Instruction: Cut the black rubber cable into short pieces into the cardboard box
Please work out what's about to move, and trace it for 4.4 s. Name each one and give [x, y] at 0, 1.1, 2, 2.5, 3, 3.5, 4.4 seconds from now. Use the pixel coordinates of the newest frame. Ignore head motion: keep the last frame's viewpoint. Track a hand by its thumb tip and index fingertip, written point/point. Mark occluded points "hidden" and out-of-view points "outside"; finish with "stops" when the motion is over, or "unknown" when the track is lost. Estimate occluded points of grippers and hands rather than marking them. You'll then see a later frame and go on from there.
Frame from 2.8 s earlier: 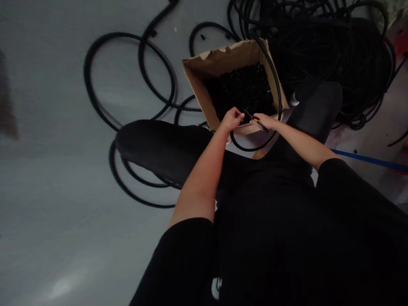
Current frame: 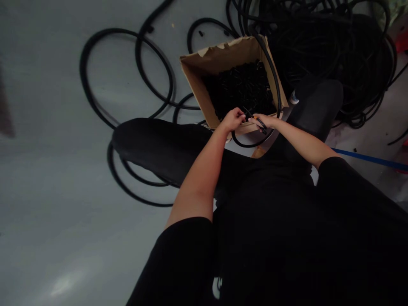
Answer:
left hand: [246, 117]/[243, 115] [249, 111]/[239, 109] [248, 115]/[242, 112] [244, 107]/[240, 106] [250, 110]/[241, 110] [247, 112]/[240, 110] [249, 113]/[238, 108]
right hand: [244, 122]/[252, 122] [249, 120]/[250, 120] [255, 121]/[255, 122] [249, 121]/[252, 118] unknown

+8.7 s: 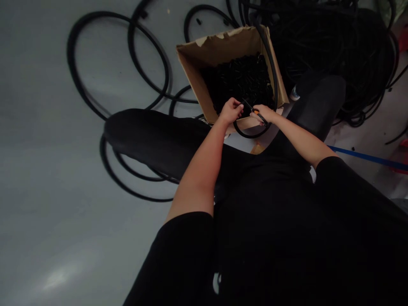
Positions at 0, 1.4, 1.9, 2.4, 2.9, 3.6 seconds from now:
left hand: [250, 104]/[239, 104] [241, 110]/[241, 107] [245, 108]/[237, 104] [244, 100]/[239, 104] [242, 107]/[240, 108] [242, 116]/[242, 116]

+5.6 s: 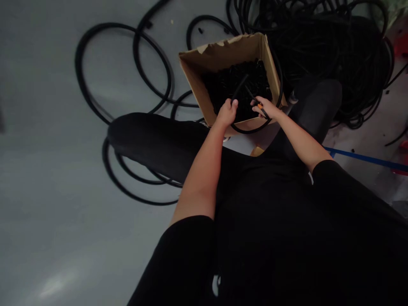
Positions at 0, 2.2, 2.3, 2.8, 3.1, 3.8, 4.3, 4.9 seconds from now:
scissors with black and orange handles: [257, 104] [257, 115] [257, 117] [256, 120] stops
long black rubber cable: [250, 132] [251, 141] [251, 141] [255, 141] stops
left hand: [243, 94]/[240, 102] [239, 115]/[240, 110] [239, 117]/[240, 112] [242, 119]/[241, 115] stops
right hand: [247, 109]/[253, 104] [255, 121]/[257, 121] [256, 121]/[257, 122] [254, 126]/[255, 125] [251, 124]/[253, 122] [251, 123]/[252, 122] [255, 124]/[255, 125] [253, 129]/[253, 126]

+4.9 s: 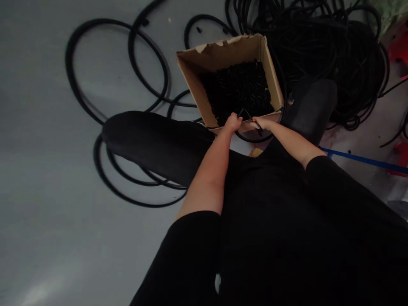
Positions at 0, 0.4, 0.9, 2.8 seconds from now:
left hand: [241, 118]/[240, 117] [245, 119]/[245, 120] [244, 120]/[245, 119] [245, 123]/[246, 125]

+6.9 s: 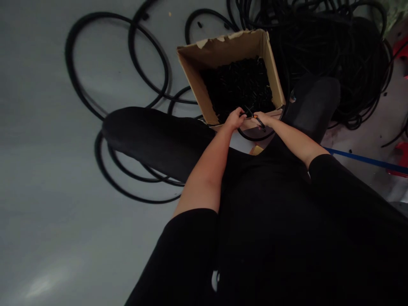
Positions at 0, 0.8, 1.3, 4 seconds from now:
long black rubber cable: [254, 139] [254, 138] [257, 129] [248, 135]
left hand: [245, 116]/[245, 115] [243, 115]/[242, 113] [243, 100]/[241, 105] [242, 110]/[242, 116]

